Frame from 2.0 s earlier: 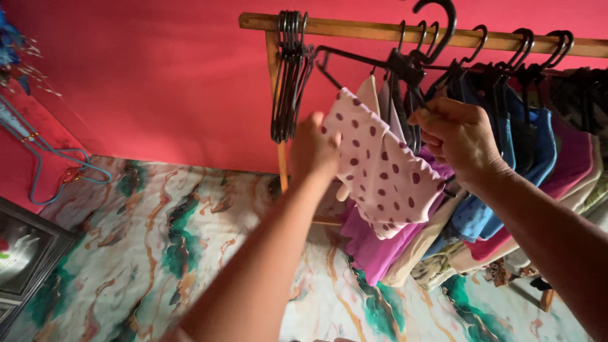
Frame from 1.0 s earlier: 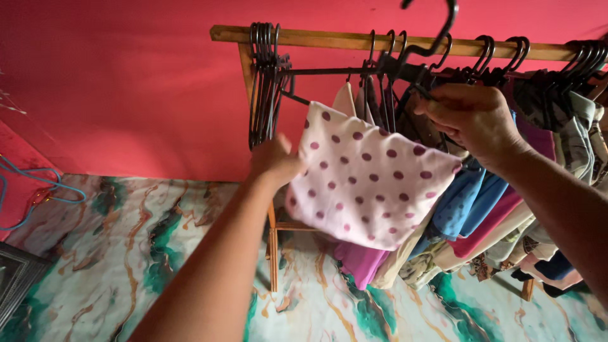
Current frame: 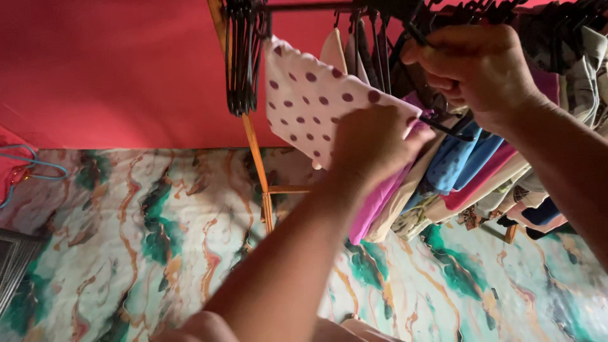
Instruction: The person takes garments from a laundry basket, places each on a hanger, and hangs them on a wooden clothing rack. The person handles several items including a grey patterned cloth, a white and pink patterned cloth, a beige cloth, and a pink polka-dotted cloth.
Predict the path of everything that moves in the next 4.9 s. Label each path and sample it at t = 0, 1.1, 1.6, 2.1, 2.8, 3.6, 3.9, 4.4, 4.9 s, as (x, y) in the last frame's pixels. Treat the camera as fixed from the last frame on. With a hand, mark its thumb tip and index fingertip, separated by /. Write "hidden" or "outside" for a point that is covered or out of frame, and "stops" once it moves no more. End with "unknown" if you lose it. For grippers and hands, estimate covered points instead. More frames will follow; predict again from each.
pink polka-dotted cloth: (323, 106) (338, 122) (376, 167) (380, 166) (394, 138) (327, 109) (329, 107) (326, 105) (325, 129)
black plastic hanger: (394, 24) (388, 39) (407, 31) (410, 25) (395, 5) (371, 11) (364, 17) (362, 17) (333, 22)
left hand: (414, 129)/(390, 127) (402, 136)/(396, 128) (414, 99)/(401, 101) (408, 118)/(441, 119) (402, 119)/(394, 98) (293, 45)/(307, 36) (294, 52)/(298, 55) (274, 81)/(276, 78) (347, 42)/(345, 70)
right hand: (423, 57)/(412, 60) (413, 69)/(404, 76) (425, 68)/(415, 74) (429, 55)/(415, 67) (416, 43)/(413, 53) (403, 51)/(409, 61) (401, 52)/(406, 56) (397, 56)/(405, 61) (357, 57)/(350, 57)

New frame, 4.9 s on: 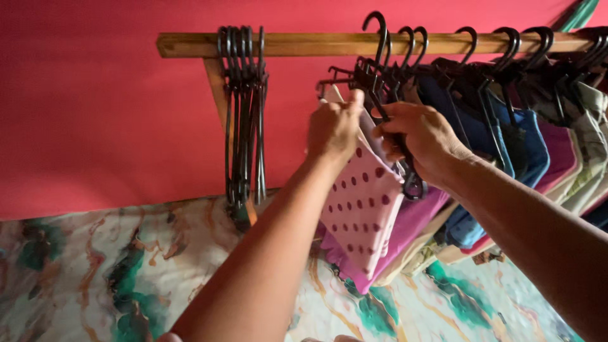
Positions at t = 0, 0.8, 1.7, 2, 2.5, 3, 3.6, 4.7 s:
pink polka-dotted cloth: (361, 209) (339, 211) (311, 180) stops
black plastic hanger: (372, 93) (357, 105) (322, 94) stops
left hand: (361, 97)/(356, 124) (353, 108)/(346, 104) (556, 173)/(573, 168) outside outside outside outside outside
right hand: (385, 120)/(373, 118) (366, 159)/(366, 121) (535, 210)/(529, 208) outside outside outside outside outside

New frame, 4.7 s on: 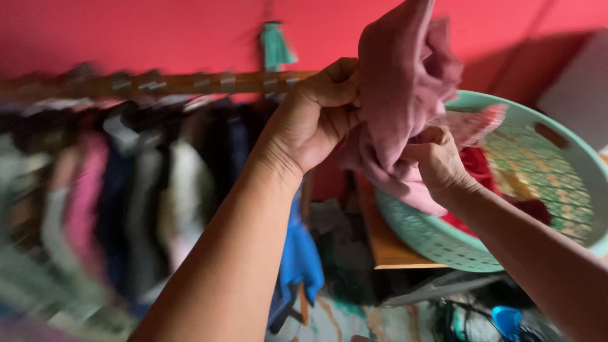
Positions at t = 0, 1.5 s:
plain dusty pink garment: (399, 105) outside
left hand: (360, 78)/(374, 67) outside
right hand: (392, 171)/(391, 168) outside

